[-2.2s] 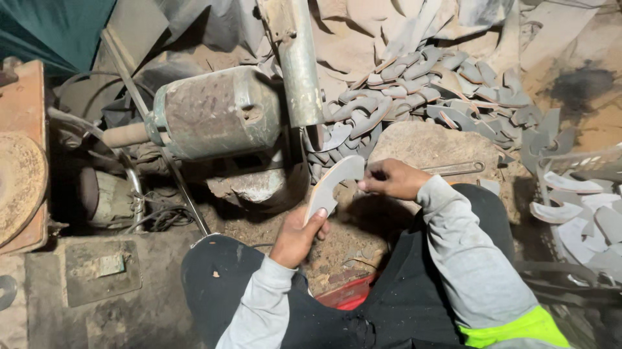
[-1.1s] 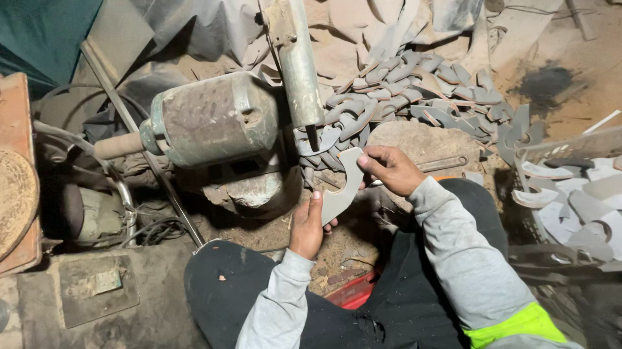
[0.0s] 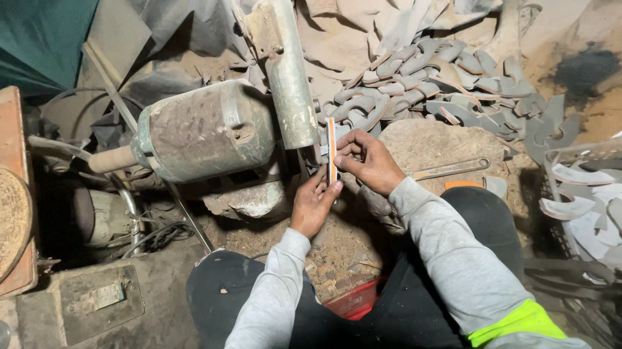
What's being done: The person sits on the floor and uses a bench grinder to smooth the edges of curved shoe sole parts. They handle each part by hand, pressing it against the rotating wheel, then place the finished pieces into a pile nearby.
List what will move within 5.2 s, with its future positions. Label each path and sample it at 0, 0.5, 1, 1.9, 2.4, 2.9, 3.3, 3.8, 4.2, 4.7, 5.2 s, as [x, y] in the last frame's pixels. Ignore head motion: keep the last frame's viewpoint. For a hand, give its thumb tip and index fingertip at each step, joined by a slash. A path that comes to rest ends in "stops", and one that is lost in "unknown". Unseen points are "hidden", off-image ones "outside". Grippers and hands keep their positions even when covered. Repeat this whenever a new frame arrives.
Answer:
curved gray sole piece with orange-striped edge: [331, 152] [331, 146] [334, 152] [327, 164] [329, 144] [328, 164] [329, 176] [331, 161] [326, 166] [329, 179] [328, 168]
left hand: [339, 185]/[329, 165] [337, 181]/[332, 167] [337, 183]/[327, 168] [332, 176]/[331, 163] [334, 174]/[334, 163] [331, 179]/[332, 166] [342, 210]/[337, 187] [340, 188]/[333, 171] [333, 182]/[333, 168] [344, 217]/[339, 190] [338, 198]/[333, 170]
right hand: [338, 161]/[339, 149] [335, 160]/[335, 141] [342, 162]/[340, 145] [332, 157]/[332, 138] [333, 155]/[333, 137] [329, 158]/[330, 141] [336, 192]/[334, 173] [336, 168]/[335, 151] [330, 160]/[330, 144] [338, 197]/[337, 179] [331, 173]/[331, 156]

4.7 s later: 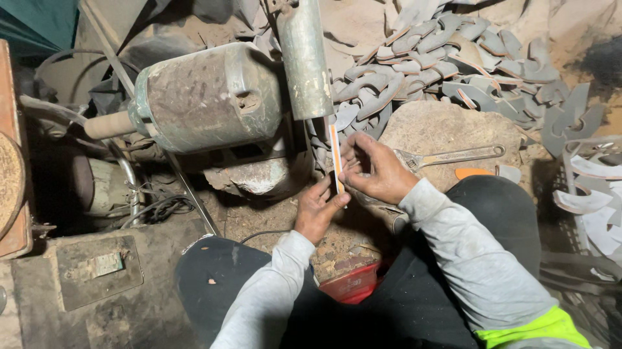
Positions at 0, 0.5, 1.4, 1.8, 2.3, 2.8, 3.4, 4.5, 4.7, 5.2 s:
curved gray sole piece with orange-striped edge: [336, 158] [335, 147] [337, 156] [351, 142] [337, 138] [341, 167] [343, 162] [338, 149] [346, 142] [337, 147]
left hand: [350, 199]/[346, 171] [345, 178]/[340, 150] [349, 196]/[342, 166] [351, 181]/[335, 151] [341, 165]/[336, 140] [355, 202]/[343, 171] [352, 184]/[354, 166] [339, 164]/[341, 144] [351, 176]/[337, 146] [340, 162]/[341, 144]
right hand: [345, 177]/[345, 159] [339, 152]/[340, 134] [342, 170]/[345, 157] [360, 155]/[355, 134] [340, 135]/[341, 116] [352, 185]/[351, 169] [359, 147]/[367, 133] [337, 139]/[342, 127] [348, 150]/[344, 127] [340, 137]/[343, 121]

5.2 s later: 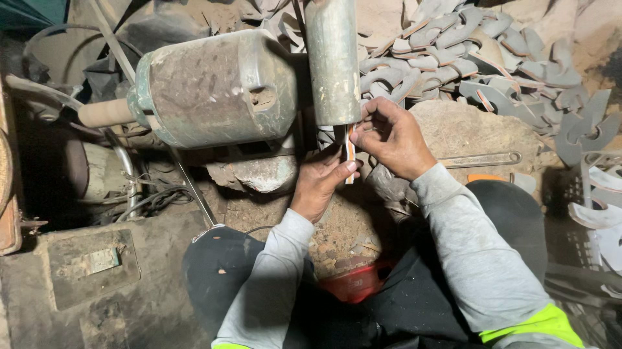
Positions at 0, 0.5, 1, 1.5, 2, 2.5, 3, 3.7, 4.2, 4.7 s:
curved gray sole piece with orange-striped edge: [350, 147] [359, 137] [350, 148] [348, 165] [351, 147] [352, 165] [349, 160] [355, 172] [351, 166] [356, 160]
left hand: [352, 164]/[354, 143] [357, 176]/[347, 146] [352, 167]/[353, 144] [349, 194]/[352, 171] [354, 173]/[349, 145] [359, 200]/[345, 171] [352, 183]/[356, 162] [365, 199]/[351, 172] [365, 196]/[335, 174] [363, 188]/[357, 167]
right hand: [355, 137]/[359, 121] [362, 149]/[364, 128] [354, 138]/[359, 120] [350, 167]/[353, 155] [355, 144]/[359, 128] [356, 173]/[353, 153] [353, 154]/[359, 146] [356, 172]/[352, 152] [368, 170]/[360, 156] [357, 152]/[363, 133]

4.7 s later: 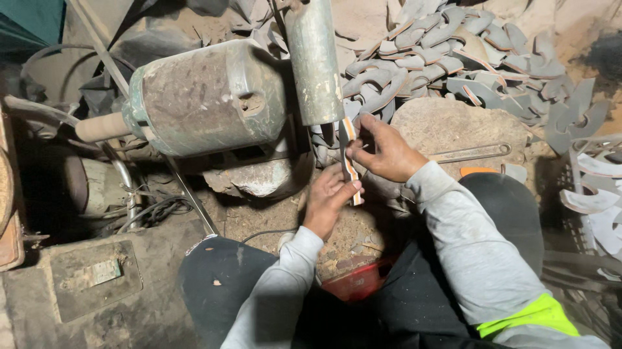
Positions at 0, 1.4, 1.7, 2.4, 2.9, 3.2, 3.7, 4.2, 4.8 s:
curved gray sole piece with orange-striped edge: [349, 160] [353, 142] [348, 127] [343, 136] [348, 131] [344, 136] [341, 139] [345, 172] [338, 147]
left hand: [357, 187]/[351, 167] [360, 180]/[348, 149] [354, 166]/[344, 144] [352, 156]/[345, 135] [352, 163]/[339, 139] [351, 159]/[345, 136] [350, 156]/[345, 134] [348, 204]/[330, 175] [349, 185]/[339, 153]
right hand: [349, 152]/[354, 133] [356, 157]/[351, 152] [355, 145]/[354, 125] [349, 140]/[351, 114] [351, 146]/[351, 121] [351, 141]/[352, 116] [348, 138]/[351, 113] [354, 188]/[343, 153] [341, 154]/[345, 139]

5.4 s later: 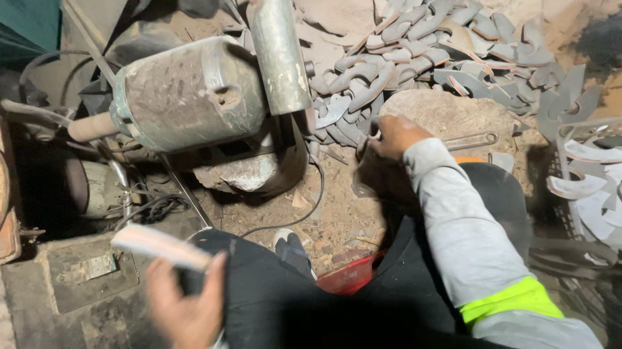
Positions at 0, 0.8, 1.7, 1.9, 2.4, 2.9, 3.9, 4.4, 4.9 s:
curved sole piece with white and tan faces: [334, 110] [336, 103] [359, 109] [356, 121] [351, 124] [354, 130] [352, 136] [345, 120] [356, 138]
right hand: [368, 144]/[370, 134] [317, 132]/[314, 118] [339, 83]/[345, 89] [336, 101]/[341, 98] [333, 111]/[338, 101] [341, 108]/[342, 114] [351, 120]/[345, 115] [333, 107]/[336, 104] [353, 123]/[358, 122]

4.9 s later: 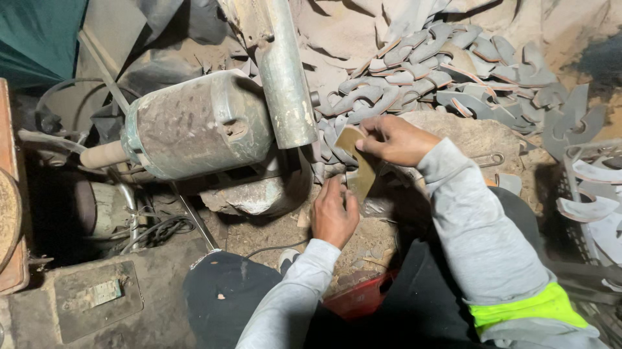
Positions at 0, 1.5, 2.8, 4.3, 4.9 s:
curved sole piece with white and tan faces: [362, 163] [337, 138] [332, 129] [333, 135] [355, 166]
left hand: [355, 194]/[344, 179] [371, 165]/[373, 163] [364, 172]/[361, 182] [353, 161]/[360, 165] [384, 197]/[386, 189]
right hand: [358, 147]/[363, 145] [341, 135]/[348, 124] [335, 132]/[344, 124] [328, 125]/[339, 128] [360, 169]/[365, 166]

